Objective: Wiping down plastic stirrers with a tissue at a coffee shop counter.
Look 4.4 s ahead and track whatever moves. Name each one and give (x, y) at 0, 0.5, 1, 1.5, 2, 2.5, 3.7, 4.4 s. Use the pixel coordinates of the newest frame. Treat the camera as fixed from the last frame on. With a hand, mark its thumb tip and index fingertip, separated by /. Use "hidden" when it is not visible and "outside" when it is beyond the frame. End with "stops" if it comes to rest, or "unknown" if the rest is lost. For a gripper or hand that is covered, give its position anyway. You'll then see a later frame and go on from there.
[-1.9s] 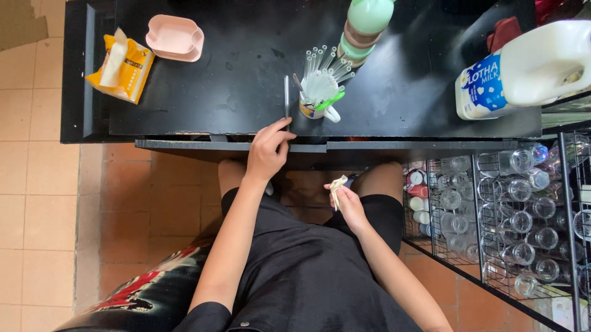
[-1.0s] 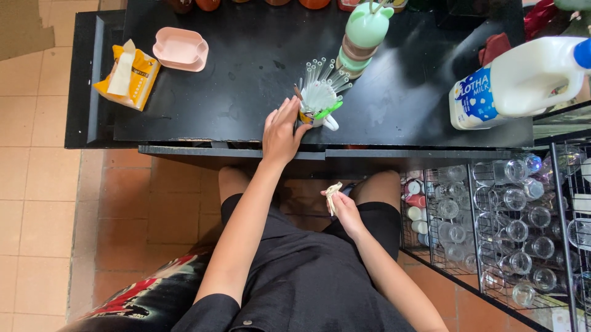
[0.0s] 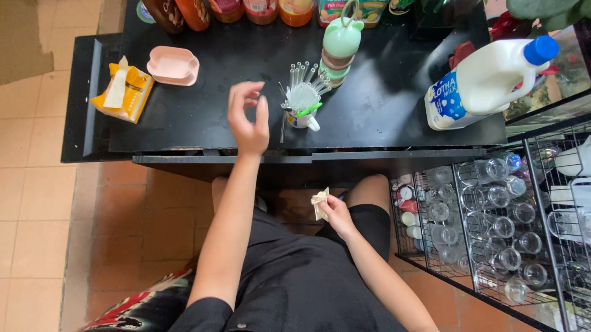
crumpled cream tissue: (320, 202) (325, 200) (328, 203) (327, 200) (342, 198) (312, 210) (312, 205) (321, 200)
clear straw-like stirrer: hidden hidden (300, 168) (324, 195) (323, 208) (319, 201) stops
left hand: (270, 103)/(264, 84) (304, 81)/(304, 75) (253, 188)/(241, 187) (306, 214)/(308, 206) (306, 217)/(312, 213) stops
right hand: (320, 201)/(314, 199) (328, 195)/(317, 193) (329, 199)/(317, 194) (330, 199)/(322, 189) (346, 190)/(332, 190) (317, 201)/(304, 200) (315, 197)/(302, 200) (326, 191)/(314, 192)

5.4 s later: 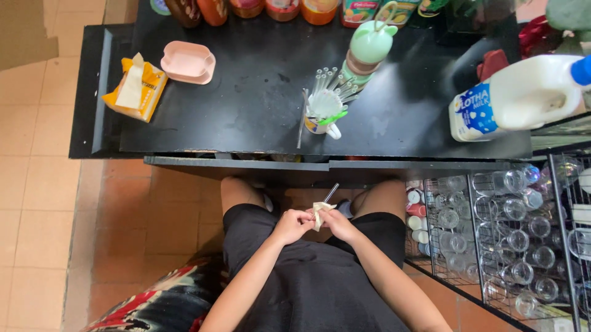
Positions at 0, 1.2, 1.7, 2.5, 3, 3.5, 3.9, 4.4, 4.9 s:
crumpled cream tissue: (320, 212) (326, 203) (339, 199) (326, 207) (325, 207) (333, 201) (326, 202) (329, 201) (322, 214)
clear straw-like stirrer: (324, 202) (315, 208) (324, 205) (324, 200) (325, 200) (325, 202) (323, 200) (315, 194) (315, 199)
left hand: (314, 223)/(315, 218) (308, 213)/(310, 211) (307, 212)/(312, 214) (308, 214)/(309, 216) stops
right hand: (321, 208)/(309, 210) (335, 197)/(324, 196) (346, 191)/(333, 188) (330, 200)/(320, 200) (329, 202)/(320, 199) (336, 195)/(328, 193) (326, 202)/(320, 196) (327, 202)/(330, 197) (314, 218)/(320, 205)

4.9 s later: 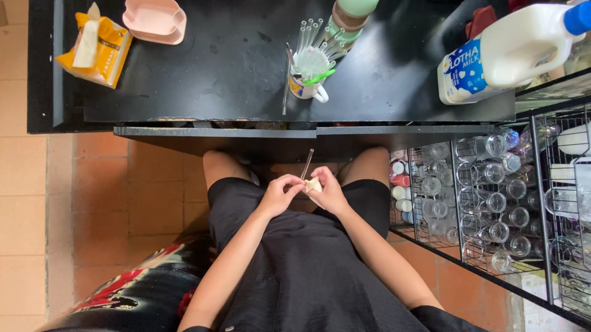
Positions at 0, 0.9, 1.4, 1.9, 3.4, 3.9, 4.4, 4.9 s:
crumpled cream tissue: (313, 185) (316, 179) (309, 178) (331, 176) (341, 168) (316, 170) (329, 174) (336, 179)
clear straw-like stirrer: (306, 170) (308, 168) (303, 187) (319, 187) (319, 179) (310, 184) (323, 175) (325, 179)
left hand: (302, 187)/(303, 184) (302, 188)/(303, 185) (308, 198)/(306, 196) (308, 198)/(310, 194) (303, 190)/(306, 193) (302, 191)/(306, 192) (306, 193)/(307, 196) (306, 194)/(307, 199)
right hand: (305, 190)/(311, 176) (318, 180)/(323, 172) (310, 181)/(311, 175) (344, 167)/(333, 166) (347, 163)/(338, 165) (320, 174)/(317, 174) (333, 165)/(329, 164) (347, 163)/(340, 160)

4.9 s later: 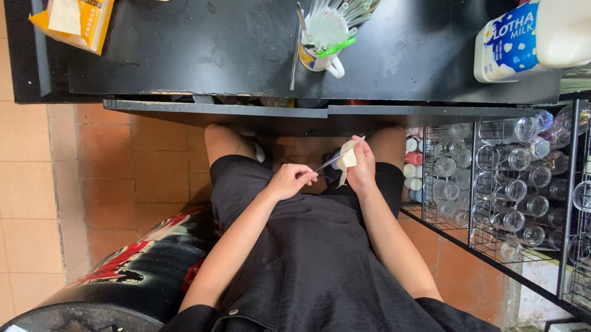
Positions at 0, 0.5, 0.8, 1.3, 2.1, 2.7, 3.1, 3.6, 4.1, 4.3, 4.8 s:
crumpled cream tissue: (347, 158) (352, 161) (334, 164) (345, 160) (356, 160) (324, 173) (315, 171) (318, 164) (318, 160) (340, 150) (318, 159)
clear straw-like stirrer: (336, 158) (334, 163) (335, 158) (333, 157) (337, 156) (336, 158) (333, 152) (333, 153) (327, 149) (323, 160) (325, 149)
left hand: (315, 174)/(315, 179) (314, 175)/(314, 180) (313, 171)/(313, 175) (314, 170)/(314, 175) (314, 171)/(313, 177) (312, 171)/(313, 174) (310, 167)/(309, 168) (311, 169)/(313, 172) (312, 170)/(313, 175) (314, 173)/(313, 179) (314, 174)/(312, 181)
right hand: (361, 141)/(353, 137) (378, 142)/(362, 137) (363, 146)/(339, 143) (383, 139)/(349, 133) (394, 139)/(364, 132) (352, 144)/(322, 149) (321, 173)/(313, 152) (315, 174)/(314, 153) (321, 163)/(313, 163) (339, 149)/(332, 148) (326, 161)/(321, 160)

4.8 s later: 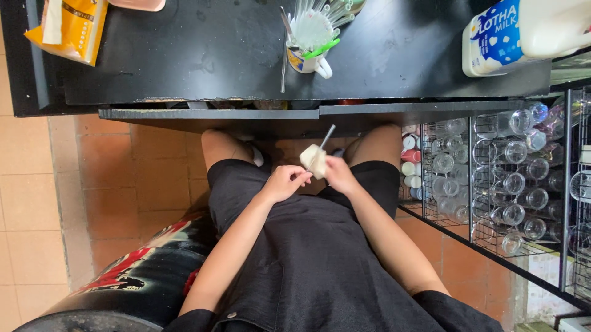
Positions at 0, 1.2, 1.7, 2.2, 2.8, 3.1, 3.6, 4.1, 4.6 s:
crumpled cream tissue: (314, 160) (321, 156) (340, 148) (324, 159) (330, 159) (326, 158) (311, 159) (342, 139) (309, 160)
left hand: (310, 175)/(308, 182) (312, 187)/(305, 195) (304, 167)/(299, 178) (304, 167)/(300, 178) (306, 169)/(302, 179) (305, 168)/(301, 179) (305, 168)/(302, 178) (307, 172)/(300, 183) (306, 177)/(307, 188)
right hand: (322, 162)/(317, 161) (328, 152)/(320, 152) (344, 142)/(336, 138) (327, 152)/(320, 149) (336, 144)/(327, 144) (339, 143)/(324, 139) (311, 164)/(304, 162) (338, 140)/(332, 137) (312, 165)/(307, 164)

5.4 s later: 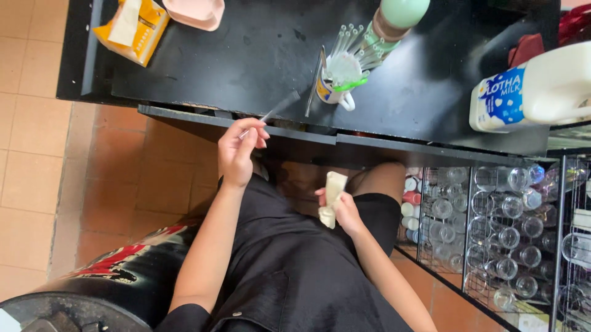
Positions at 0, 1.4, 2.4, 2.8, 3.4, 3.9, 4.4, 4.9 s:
crumpled cream tissue: (332, 196) (345, 184) (343, 182) (344, 182) (344, 182) (336, 181) (320, 188) (317, 185)
clear straw-like stirrer: (270, 114) (315, 85) stops
thin stirrer: hidden hidden hidden hidden (309, 92) (316, 182) (309, 184) (308, 180)
left hand: (256, 130)/(264, 126) (315, 120)/(315, 95) (328, 52)/(326, 36) (346, 85)/(345, 76) (290, 92)/(277, 86) (304, 174)/(301, 177) stops
right hand: (326, 199)/(317, 195) (347, 179)/(336, 174) (346, 180)/(335, 175) (345, 180)/(334, 176) (344, 181)/(334, 175) (336, 185)/(329, 175) (319, 190)/(313, 183) (316, 185)/(311, 180)

